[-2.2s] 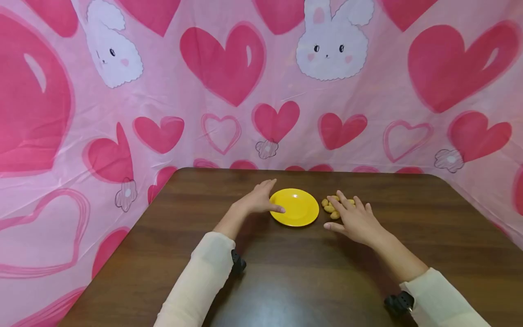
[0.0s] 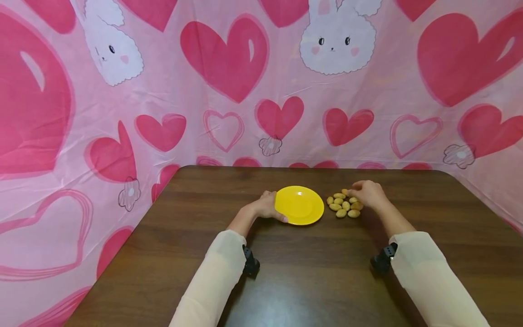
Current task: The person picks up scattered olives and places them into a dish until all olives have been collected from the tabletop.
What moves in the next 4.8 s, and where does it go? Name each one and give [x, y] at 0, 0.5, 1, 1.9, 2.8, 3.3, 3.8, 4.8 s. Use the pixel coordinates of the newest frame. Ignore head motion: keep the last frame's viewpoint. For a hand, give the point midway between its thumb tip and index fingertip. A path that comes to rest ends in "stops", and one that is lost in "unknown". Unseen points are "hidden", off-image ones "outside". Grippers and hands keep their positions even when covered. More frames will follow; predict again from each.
yellow-green olive: [353, 200] [353, 200] [353, 201] [351, 194] [333, 185] [318, 185] [304, 187] [293, 194]
right hand: [353, 190] [359, 199] [357, 202] [357, 193] [339, 183] [324, 183] [309, 186] [296, 192]

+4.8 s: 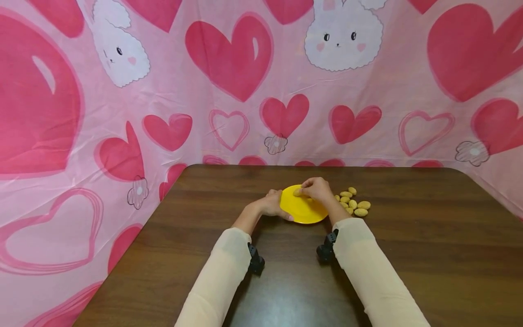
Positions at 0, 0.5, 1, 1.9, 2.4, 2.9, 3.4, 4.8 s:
yellow-green olive: [352, 191] [352, 191] [352, 191] [352, 191] [352, 191] [352, 189] [351, 190] [337, 182]
right hand: [301, 191] [304, 192] [307, 190] [337, 174] [353, 180] [355, 188] [353, 190] [339, 180]

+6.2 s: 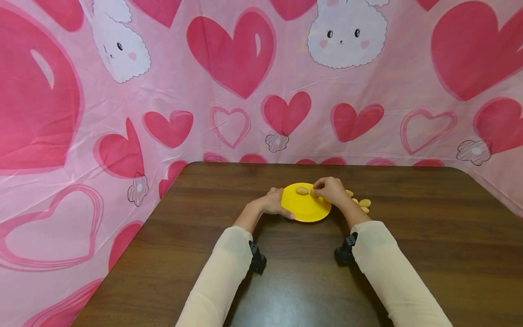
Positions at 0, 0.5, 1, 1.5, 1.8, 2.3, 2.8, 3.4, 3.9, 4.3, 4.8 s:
yellow-green olive: [346, 192] [346, 192] [346, 192] [346, 192] [346, 192] [346, 192] [346, 192] [345, 192] [345, 191] [343, 187] [331, 185]
right hand: [314, 192] [313, 193] [313, 192] [319, 187] [327, 179] [345, 174] [350, 185] [348, 192] [349, 191] [345, 186] [333, 184]

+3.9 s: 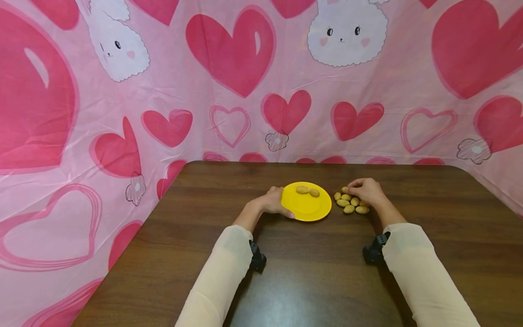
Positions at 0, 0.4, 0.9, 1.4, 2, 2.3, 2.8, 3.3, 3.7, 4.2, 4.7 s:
yellow-green olive: [346, 190] [343, 186] [331, 184] [315, 183] [300, 189] [296, 192] [294, 198] stops
right hand: [349, 191] [345, 185] [333, 183] [316, 183] [302, 188] [296, 192] [294, 198] [294, 200] [294, 198] [301, 191] [312, 186]

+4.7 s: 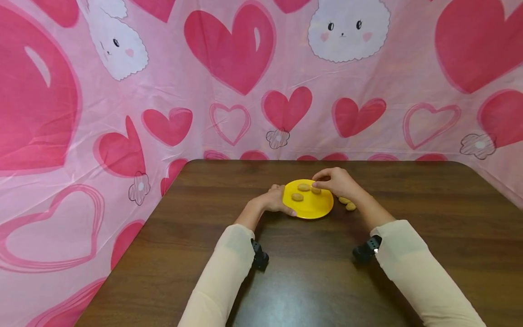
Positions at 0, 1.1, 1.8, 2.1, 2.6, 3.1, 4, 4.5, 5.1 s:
yellow-green olive: [368, 199] [368, 199] [368, 199] [368, 199] [367, 199] [367, 200] [365, 193] [356, 192] [341, 193]
right hand: [313, 183] [355, 187] [371, 193] [371, 196] [369, 198] [369, 200] [370, 192] [360, 191] [346, 192]

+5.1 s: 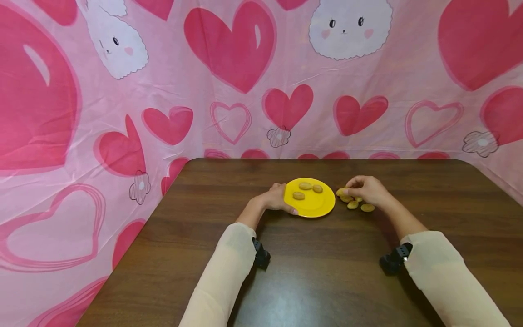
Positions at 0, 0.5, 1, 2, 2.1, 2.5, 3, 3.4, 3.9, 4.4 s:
yellow-green olive: [342, 192] [327, 192] [314, 192] stops
right hand: [347, 190] [330, 191] [317, 191] [313, 195] [314, 194] [315, 194] [322, 188] [330, 184] [346, 183] [350, 189]

